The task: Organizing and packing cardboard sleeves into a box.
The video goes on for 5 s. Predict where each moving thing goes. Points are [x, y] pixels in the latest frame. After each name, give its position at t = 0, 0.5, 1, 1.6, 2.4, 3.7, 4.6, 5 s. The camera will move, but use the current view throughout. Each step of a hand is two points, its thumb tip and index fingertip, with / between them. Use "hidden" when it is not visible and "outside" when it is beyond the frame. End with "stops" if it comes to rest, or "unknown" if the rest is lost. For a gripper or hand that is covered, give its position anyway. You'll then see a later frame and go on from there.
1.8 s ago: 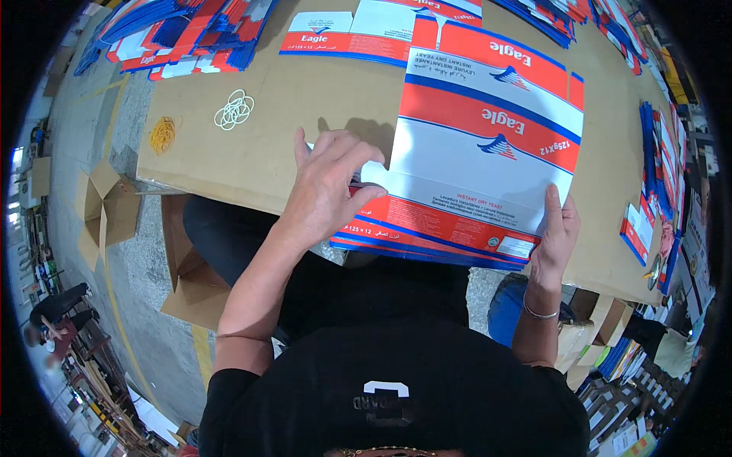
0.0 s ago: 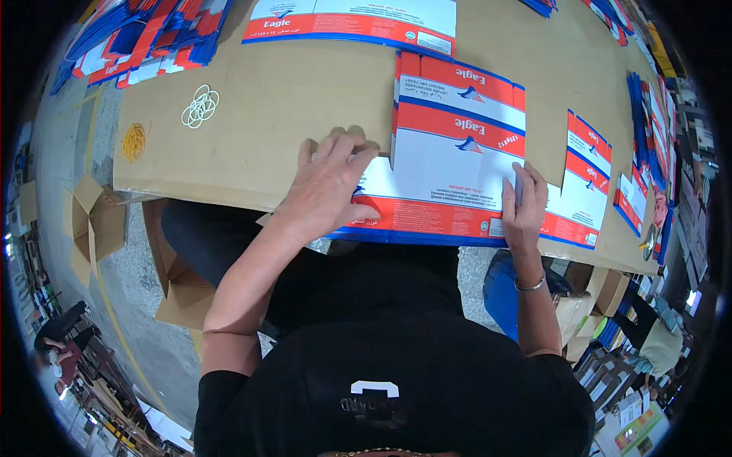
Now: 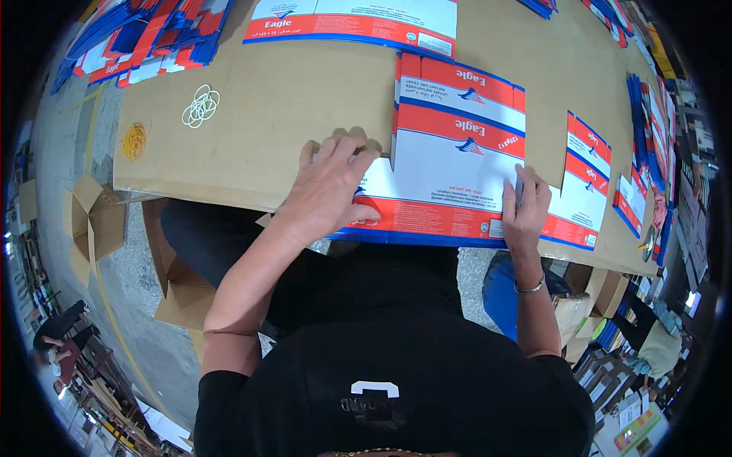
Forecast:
red, white and blue Eagle cardboard sleeve: [452, 162] [459, 162] [470, 152] [491, 149] [576, 189] [585, 193] stops
red, white and blue Eagle cardboard sleeve: hidden hidden hidden [417, 224] [417, 224] [471, 149] [466, 134] [436, 65]
left hand: [368, 205]/[371, 153] [362, 203]/[368, 157] [354, 187]/[354, 180] [351, 185]/[348, 185] [379, 222]/[380, 157] [353, 192]/[356, 188] [346, 173]/[355, 166] [345, 190]/[347, 170]
right hand: [509, 186]/[518, 171] [534, 181]/[536, 168] [551, 191]/[545, 174] [564, 202]/[561, 183] [596, 179]/[605, 170] [554, 183]/[548, 165] [547, 163]/[541, 145] [526, 78]/[521, 76]

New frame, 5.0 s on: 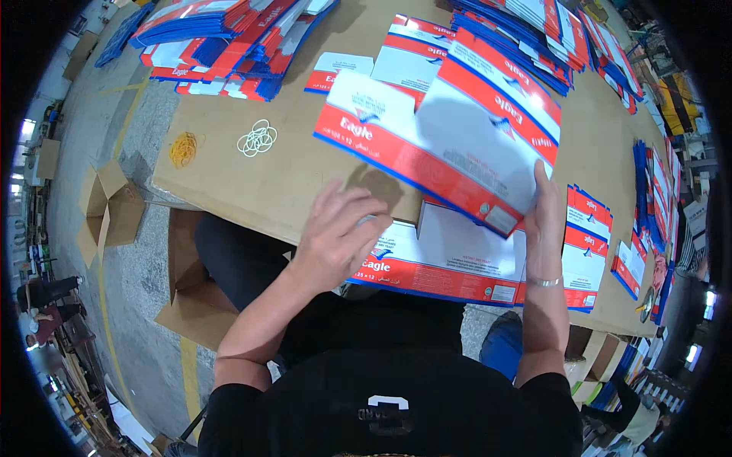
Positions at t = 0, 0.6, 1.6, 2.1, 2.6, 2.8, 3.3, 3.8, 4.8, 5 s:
red, white and blue Eagle cardboard sleeve: [469, 143] [438, 97] stops
red, white and blue Eagle cardboard sleeve: [463, 254] [463, 254] [465, 230] [467, 229] [462, 231] [459, 230] [459, 231] [468, 227] [489, 226] [570, 241]
left hand: [381, 239]/[387, 222] [392, 272]/[408, 216] [389, 273]/[397, 211] [385, 256]/[400, 247] [380, 254]/[391, 224] [379, 258]/[391, 213] [386, 255]/[390, 223] [381, 252]/[383, 239] [377, 247]/[374, 240] [384, 256]/[383, 209]
right hand: [540, 156]/[536, 153] [451, 260]/[460, 223] [437, 299]/[438, 266] [444, 280]/[446, 255] [430, 299]/[427, 272] [425, 300]/[423, 275] [423, 301]/[422, 277] [433, 298]/[440, 276] [549, 250]/[544, 242] [608, 253]/[606, 250]

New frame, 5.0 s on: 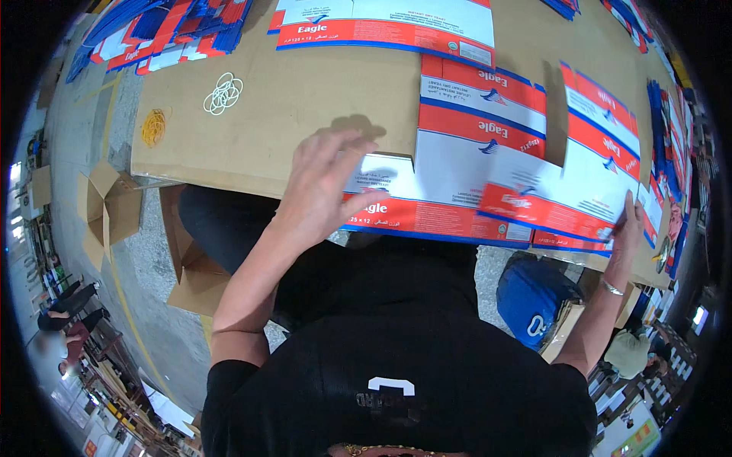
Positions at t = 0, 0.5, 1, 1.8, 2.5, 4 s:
red, white and blue Eagle cardboard sleeve: [589, 177] [601, 190] stops
red, white and blue Eagle cardboard sleeve: [463, 166] [463, 166] [474, 160] [496, 164] [508, 168] [478, 153]
left hand: [376, 201]/[366, 146] [386, 222]/[399, 154] [386, 206]/[398, 174] [368, 178]/[373, 173] [362, 194]/[367, 182] [370, 176]/[375, 168]
right hand: [627, 194]/[624, 190] [612, 181]/[628, 173] [505, 193]/[548, 161] [547, 204]/[557, 188] [549, 218]/[562, 200] [540, 175]/[568, 162]

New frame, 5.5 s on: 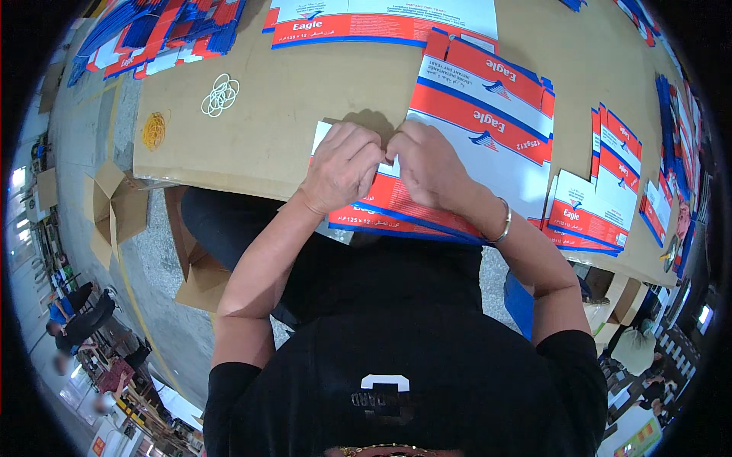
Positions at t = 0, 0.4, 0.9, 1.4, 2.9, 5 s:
red, white and blue Eagle cardboard sleeve: [469, 158] [471, 158] [471, 158] [470, 158] [466, 148] [455, 137]
left hand: [377, 159]/[374, 158] [375, 159]/[374, 158] [375, 158]/[374, 158] [375, 158]/[375, 156] [399, 158]/[393, 151] [402, 151]/[396, 139]
right hand: [404, 165]/[395, 156] [410, 166]/[394, 162] [404, 165]/[395, 159] [407, 164]/[396, 159] [413, 150]/[397, 137] [417, 145]/[406, 142]

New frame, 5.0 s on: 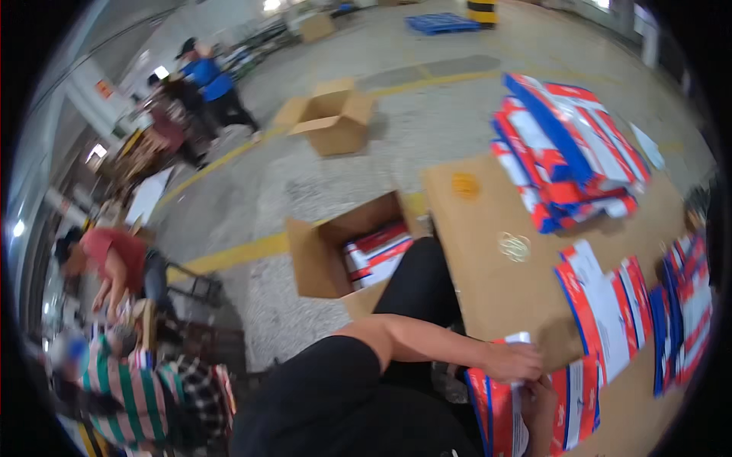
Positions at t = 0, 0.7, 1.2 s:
right hand: [525, 390]/[524, 383] [525, 383]/[532, 362] [528, 388]/[534, 375]

